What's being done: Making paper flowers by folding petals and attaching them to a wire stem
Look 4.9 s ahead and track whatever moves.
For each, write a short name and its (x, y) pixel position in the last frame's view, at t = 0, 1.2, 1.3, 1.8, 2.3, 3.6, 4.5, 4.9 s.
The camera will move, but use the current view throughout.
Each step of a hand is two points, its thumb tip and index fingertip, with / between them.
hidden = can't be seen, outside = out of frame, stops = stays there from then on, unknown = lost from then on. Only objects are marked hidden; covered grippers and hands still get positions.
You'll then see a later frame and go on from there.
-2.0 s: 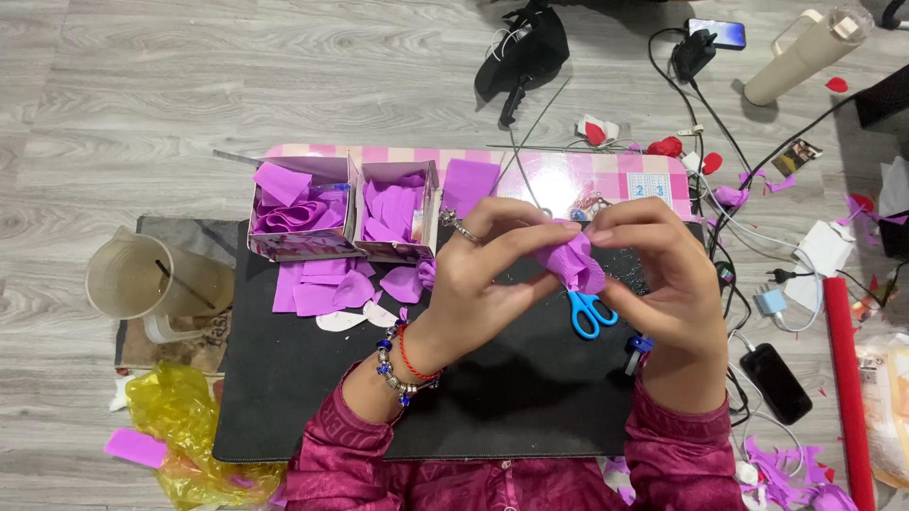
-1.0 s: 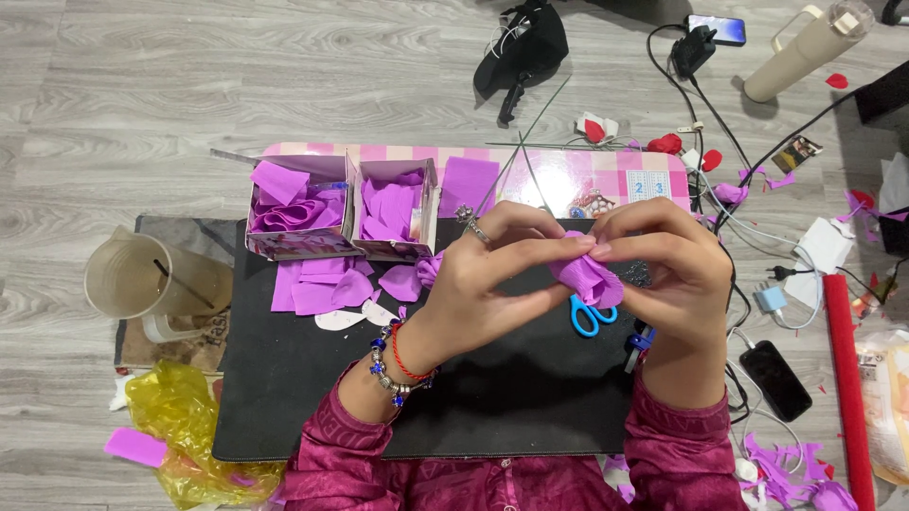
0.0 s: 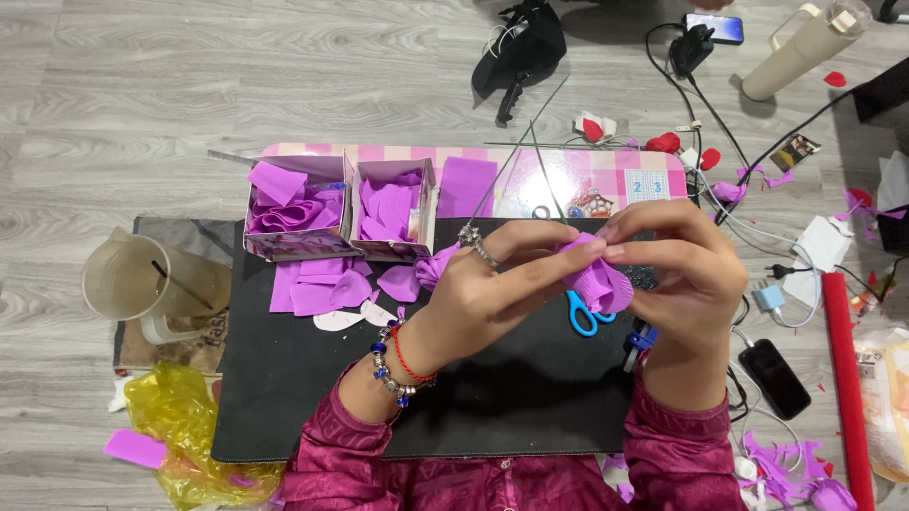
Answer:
purple paper flower on wire stem: (596, 278) (587, 263) (589, 262) (588, 259) (588, 262) (621, 292) (610, 309) (612, 317)
left hand: (568, 276)/(593, 248) (574, 263)/(582, 243) (576, 267)/(584, 243) (576, 263)/(579, 240) (579, 269)/(581, 241) (609, 289)/(624, 289) (595, 304)/(607, 291) (597, 315)/(611, 301)
right hand: (597, 270)/(612, 253) (570, 256)/(591, 241) (572, 255)/(593, 240) (571, 261)/(591, 237) (613, 253)/(595, 238) (614, 268)/(620, 250) (610, 290)/(608, 283) (629, 297)/(617, 295)

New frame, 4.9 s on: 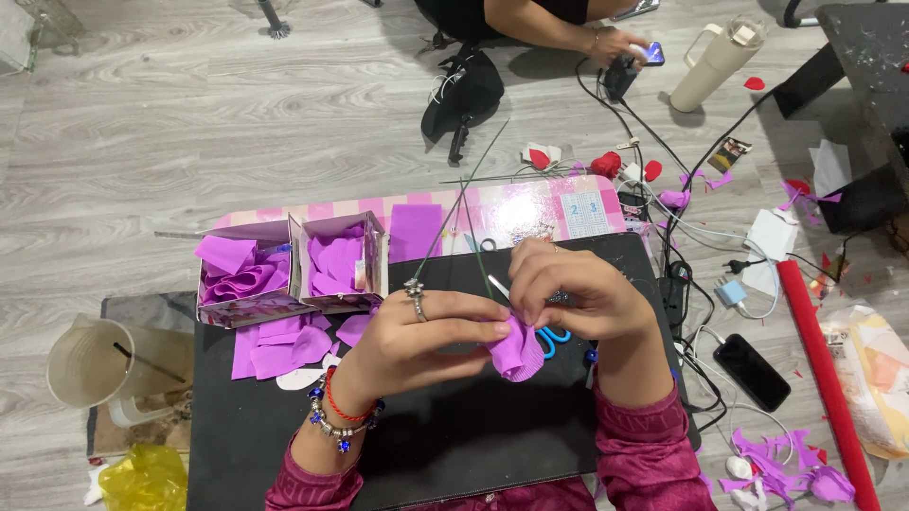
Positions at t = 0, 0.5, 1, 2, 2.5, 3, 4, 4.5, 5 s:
purple paper flower on wire stem: (516, 349) (518, 358) (523, 364) (495, 312) (486, 295) (490, 291) (491, 299) stops
left hand: (501, 349)/(507, 336) (500, 355)/(509, 346) (505, 354)/(518, 354) (483, 318)/(485, 304) (480, 307)/(480, 280) (469, 299)/(477, 283) (475, 304)/(480, 296) (471, 301)/(474, 287) (468, 297)/(474, 283)
right hand: (529, 328)/(523, 326) (519, 334)/(518, 332) (519, 339)/(516, 291) (520, 254)/(507, 270) (537, 299)/(522, 296) (506, 299)/(514, 302) (502, 293)/(487, 269) (482, 299)/(484, 277) (485, 294)/(487, 283)

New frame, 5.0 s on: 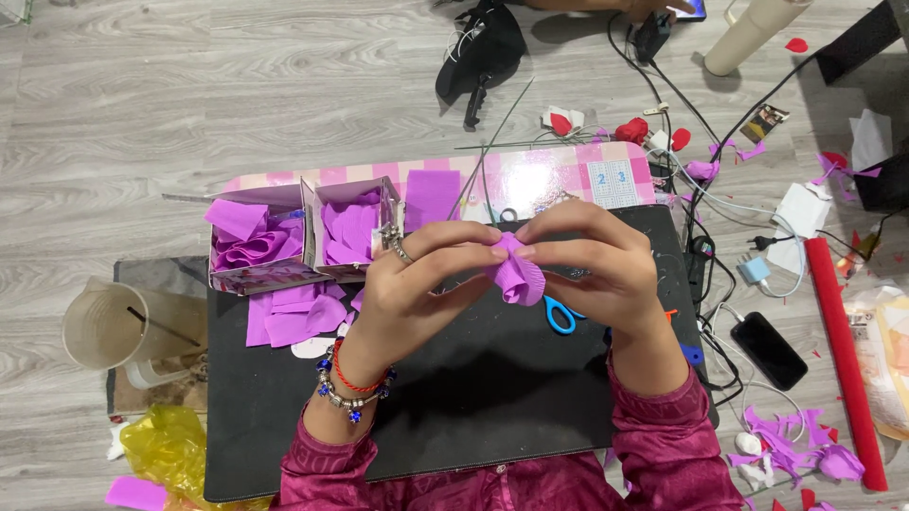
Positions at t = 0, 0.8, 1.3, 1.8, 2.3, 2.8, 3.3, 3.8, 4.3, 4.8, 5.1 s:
purple paper flower on wire stem: (517, 273) (522, 278) (525, 284) (531, 287) (533, 287) (527, 292) (530, 291) (535, 290) (530, 297) (531, 295) (538, 294)
left hand: (498, 269)/(507, 254) (498, 273)/(512, 259) (510, 302)/(507, 277) (508, 292)/(510, 279) (508, 292)/(506, 274) (509, 298)/(511, 282) (509, 295)/(511, 278) (508, 290)/(511, 276) (511, 305)/(510, 284) (511, 292)/(513, 284) (511, 295)/(513, 283)
right hand: (514, 267)/(519, 255) (510, 270)/(519, 261) (511, 276)/(523, 266) (519, 288)/(527, 269) (520, 285)/(532, 266) (515, 293)/(523, 274) (520, 287)/(525, 272) (519, 282)/(535, 271) (516, 292)/(532, 278) (520, 299)/(533, 276) (539, 292)/(538, 265)

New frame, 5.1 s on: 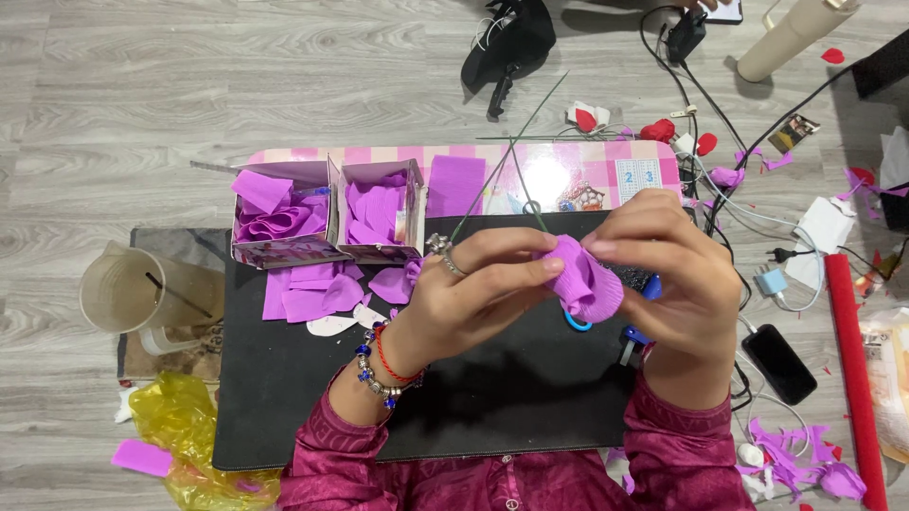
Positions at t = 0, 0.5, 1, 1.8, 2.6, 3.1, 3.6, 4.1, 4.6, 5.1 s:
purple paper flower on wire stem: (584, 281) (588, 284) (583, 287) (565, 283) (572, 295) (574, 296) (579, 303) (581, 319) (582, 313) (588, 325)
left hand: (554, 281)/(562, 267) (561, 303)/(561, 263) (553, 288)/(566, 262) (550, 296)/(565, 249) (553, 299)/(571, 267) (552, 299)/(570, 266) (556, 312)/(569, 275) (561, 324)/(574, 291) (565, 319)/(580, 281) (574, 324)/(591, 294)
right hand: (582, 279)/(585, 252) (593, 261)/(610, 263) (587, 274)/(605, 267) (584, 285)/(587, 282) (591, 288)/(585, 280) (596, 291)/(592, 281) (603, 292)/(596, 289) (601, 300)/(601, 305) (595, 289)/(598, 295) (601, 291)/(600, 306)

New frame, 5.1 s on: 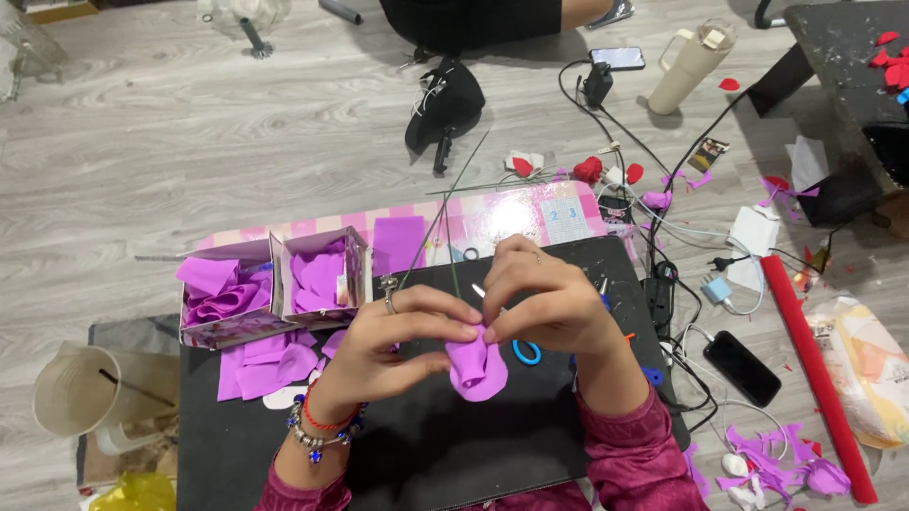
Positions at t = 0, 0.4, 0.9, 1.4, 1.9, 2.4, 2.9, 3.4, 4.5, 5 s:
purple paper flower on wire stem: (476, 363) (479, 378) (480, 376) (491, 377) (495, 383) (478, 361) (472, 348) (470, 325) (462, 335) (463, 330)
left hand: (463, 365)/(476, 335) (469, 378)/(483, 357) (472, 378)/(485, 357) (481, 384)/(495, 364) (488, 394)/(495, 367) (472, 373)/(480, 348) (466, 363)/(468, 338) (468, 335)/(464, 310) (467, 345)/(469, 311) (465, 343)/(464, 312)
right hand: (482, 331)/(486, 344) (493, 349)/(492, 358) (487, 352)/(490, 352) (499, 348)/(518, 327) (497, 356)/(518, 328) (481, 332)/(514, 314) (474, 316)/(498, 306) (475, 295)/(490, 284) (479, 322)/(476, 322) (488, 307)/(479, 310)

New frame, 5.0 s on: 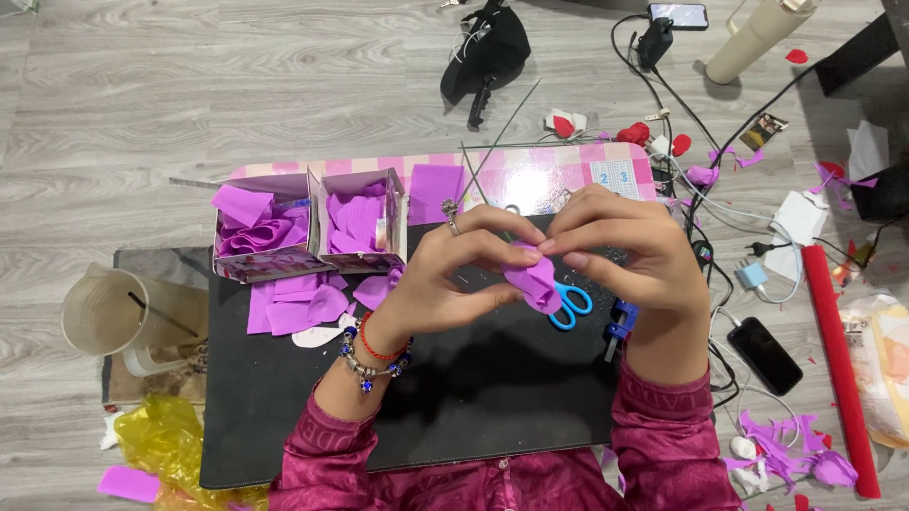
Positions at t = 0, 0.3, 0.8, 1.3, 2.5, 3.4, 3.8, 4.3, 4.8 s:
left hand: (532, 294)/(538, 259) (534, 293)/(543, 264) (532, 289)/(541, 263) (532, 295)/(539, 273) (517, 298)/(518, 263) (528, 298)/(534, 275) (533, 302)/(528, 268) (528, 295)/(529, 263) (529, 295)/(538, 268)
right hand: (563, 257)/(551, 260) (585, 267)/(567, 259) (570, 299)/(573, 297) (557, 303)/(551, 294) (530, 281)/(543, 262) (525, 295)/(548, 272) (543, 296)/(542, 269) (544, 286)/(543, 267) (580, 287)/(547, 276)

